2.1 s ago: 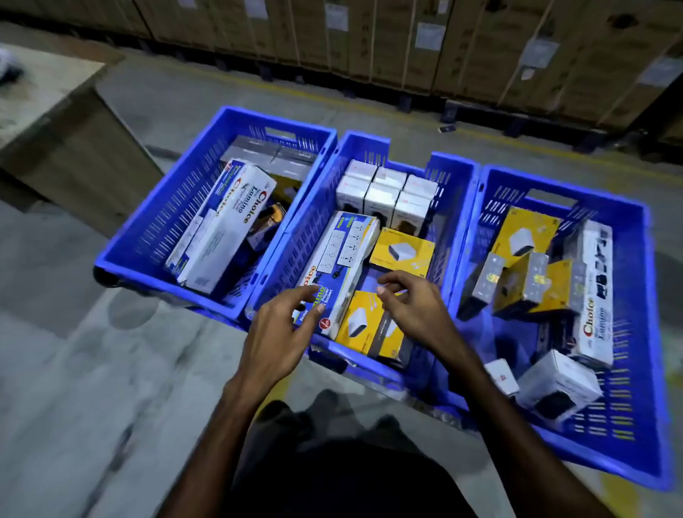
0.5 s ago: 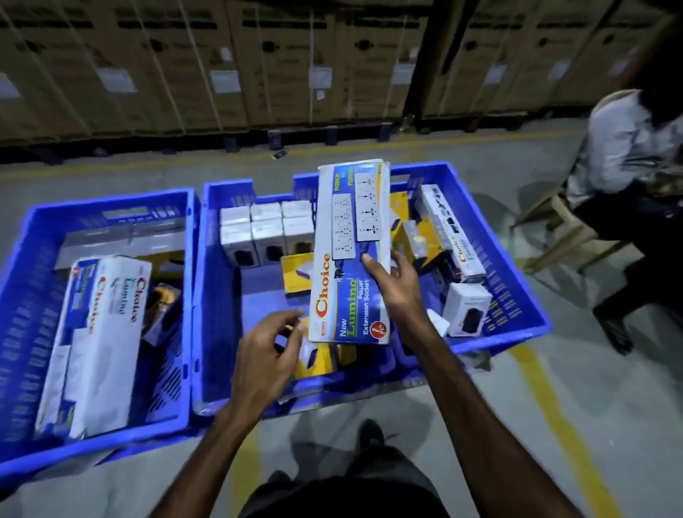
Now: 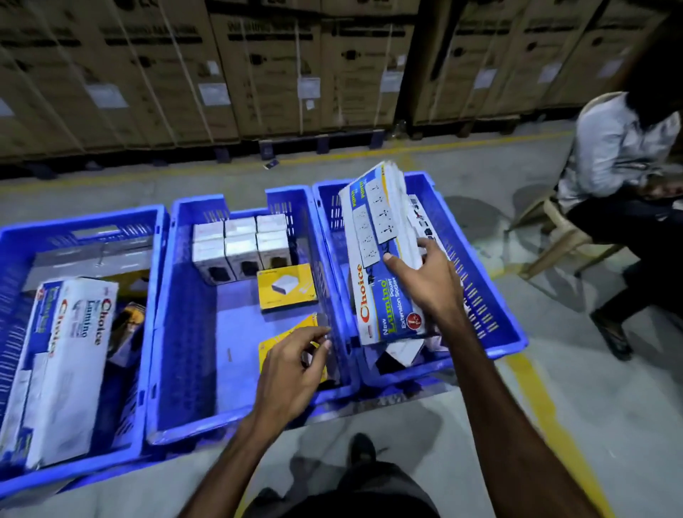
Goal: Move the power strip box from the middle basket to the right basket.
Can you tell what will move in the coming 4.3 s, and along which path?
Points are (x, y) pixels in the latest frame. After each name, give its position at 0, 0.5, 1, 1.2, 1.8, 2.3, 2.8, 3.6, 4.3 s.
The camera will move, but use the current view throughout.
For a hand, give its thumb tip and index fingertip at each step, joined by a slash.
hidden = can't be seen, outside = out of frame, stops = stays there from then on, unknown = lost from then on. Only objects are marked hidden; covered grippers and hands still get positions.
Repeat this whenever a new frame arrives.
blue and white power strip box: (382, 254) (380, 248) (383, 239) (369, 246) (397, 237) (411, 226) (382, 236) (357, 227) (350, 266)
yellow and grey box: (357, 279) (357, 279) (357, 279) (357, 279) (349, 265) (374, 276) (388, 278) (415, 280) (415, 280)
left hand: (327, 342)/(329, 331) (337, 330)/(340, 321) (346, 323)/(345, 312) (343, 323)/(343, 312) (377, 290)/(374, 274) (399, 297)/(386, 278) (380, 307)/(382, 304) (385, 324)/(395, 324) (351, 319)/(359, 316)
right hand: (386, 253)/(413, 243) (386, 237)/(406, 231) (380, 237)/(400, 224) (369, 236)/(387, 224) (401, 230)/(418, 218) (420, 222)/(435, 209) (387, 227)/(401, 215) (364, 234)/(378, 215) (366, 269)/(365, 256)

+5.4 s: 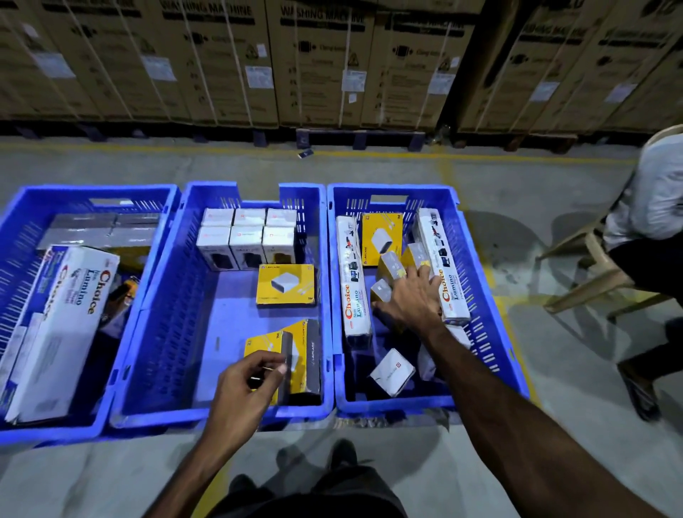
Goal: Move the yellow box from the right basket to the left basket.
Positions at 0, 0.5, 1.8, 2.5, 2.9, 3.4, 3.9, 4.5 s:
yellow and grey box: (383, 292) (386, 236) (63, 369) (96, 381) stops
yellow and grey box: (393, 269) (415, 201) (101, 357) (121, 324) stops
small white charger box: (120, 305) (120, 305) (120, 305) (120, 305) (128, 288) (115, 277) (113, 300) (207, 311)
left hand: (282, 368)/(288, 365) (313, 314)/(315, 307) (35, 344)/(14, 360) (54, 344)/(56, 340) (109, 313)/(123, 283) (110, 284)/(71, 248) (71, 315)/(82, 294) (36, 358)/(26, 349)
right hand: (374, 301)/(398, 291) (417, 215)/(414, 245) (65, 327)/(86, 325) (120, 319)/(131, 318) (117, 348)/(121, 349) (153, 334)/(151, 333) (64, 313)/(110, 278) (215, 320)/(216, 311)

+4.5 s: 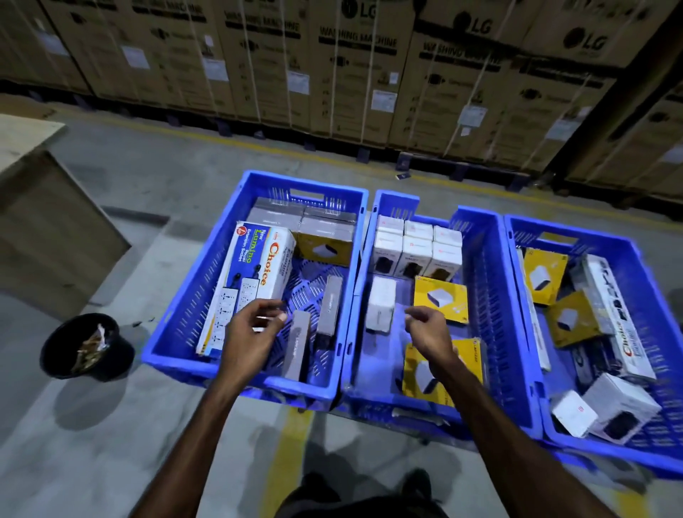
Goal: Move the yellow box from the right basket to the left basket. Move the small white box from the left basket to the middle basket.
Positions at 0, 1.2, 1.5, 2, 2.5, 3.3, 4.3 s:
blue and white power strip box: (248, 286) (266, 263) (375, 229) (605, 299) (563, 303) (564, 314) (564, 314)
left hand: (282, 317)/(282, 308) (228, 303)/(231, 306) (319, 286)/(323, 287) (504, 337)/(505, 344) (522, 344)/(529, 349) (424, 327)/(427, 330) (246, 314)/(244, 317)
right hand: (407, 320)/(403, 311) (269, 254)/(299, 251) (394, 234)/(414, 229) (629, 299)/(648, 301) (596, 299)/(592, 323) (469, 296)/(466, 288) (270, 280)/(266, 259)

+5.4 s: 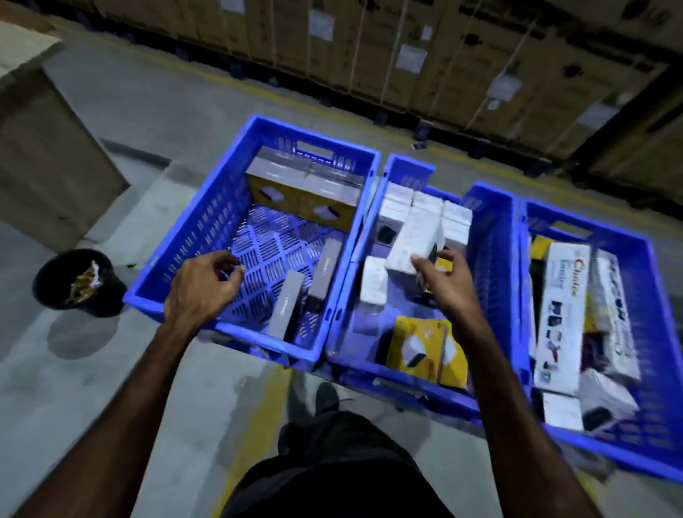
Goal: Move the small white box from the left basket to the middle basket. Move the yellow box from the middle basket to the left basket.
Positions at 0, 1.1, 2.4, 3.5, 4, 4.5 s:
small white charger box: (415, 246) (366, 350) stops
yellow and grey box: (415, 348) (420, 346) (390, 302) (240, 257) (230, 259) (230, 259)
yellow and grey box: (454, 360) (462, 355) (447, 284) (291, 221) (310, 247) (310, 247)
left hand: (242, 268)/(239, 265) (464, 356)/(450, 327) (418, 304)/(403, 282) (247, 231)/(238, 220) (383, 271)/(384, 263) (379, 272)/(377, 264)
right hand: (409, 250)/(428, 254) (508, 365)/(503, 353) (477, 283)/(483, 282) (320, 200)/(321, 198) (431, 298)/(427, 293) (440, 289)/(455, 273)

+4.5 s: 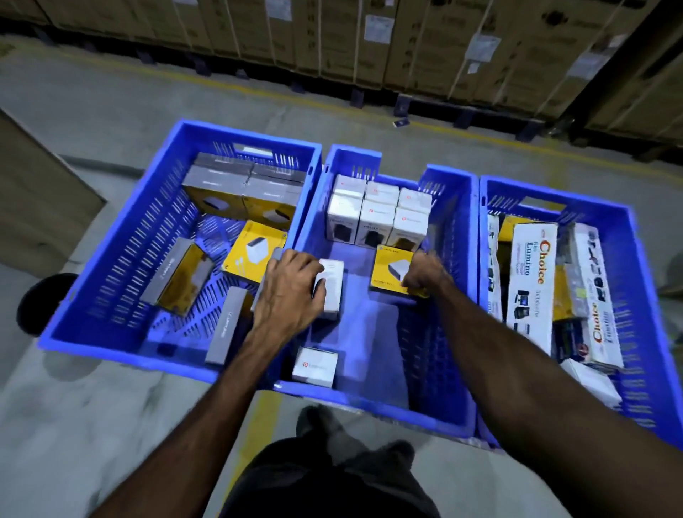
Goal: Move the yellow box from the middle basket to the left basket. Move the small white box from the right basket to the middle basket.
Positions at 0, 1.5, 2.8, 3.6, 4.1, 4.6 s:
yellow and grey box: (399, 271) (221, 239) (227, 234) stops
small white charger box: (533, 412) (533, 412) (533, 412) (524, 400) (530, 350) (403, 371)
left hand: (320, 281)/(317, 273) (212, 312)/(215, 313) (455, 363)/(456, 365) (489, 379)/(494, 379) (452, 357)/(464, 363) (354, 335)/(360, 329)
right hand: (404, 286)/(420, 266) (223, 228)/(239, 214) (560, 395)/(559, 388) (524, 405)/(564, 388) (612, 349)/(599, 333) (532, 325)/(531, 328)

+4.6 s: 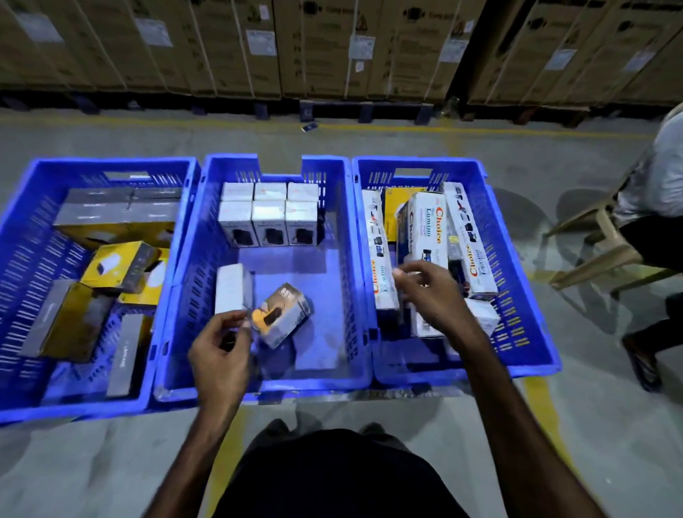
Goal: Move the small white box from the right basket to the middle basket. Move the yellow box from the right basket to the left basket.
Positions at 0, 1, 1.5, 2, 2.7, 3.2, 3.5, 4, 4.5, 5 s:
blue and white power strip box: (427, 256) (427, 256) (427, 256) (427, 256) (427, 256) (427, 256) (427, 256) (427, 256) (419, 269) (423, 289)
small white charger box: (479, 319) (468, 319) (474, 303) (470, 275) (307, 292) stops
yellow and grey box: hidden (458, 245) (437, 260) (447, 238) (171, 307) (65, 314) (96, 332) (96, 354) stops
left hand: (245, 325)/(248, 318) (465, 275)/(463, 269) (449, 273)/(455, 219) (458, 259)/(446, 223) (180, 335)/(150, 320) (80, 331)/(38, 319) (107, 316)/(76, 304) (305, 313)/(303, 294) (394, 247)/(391, 241) (360, 250)/(379, 229)
right hand: (394, 272)/(398, 276) (470, 316)/(492, 303) (491, 308)/(516, 288) (506, 284)/(531, 271) (289, 259)/(303, 221) (211, 327)/(216, 292) (205, 328)/(213, 295) (315, 288)/(320, 269) (428, 230)/(432, 218) (387, 222)/(395, 212)

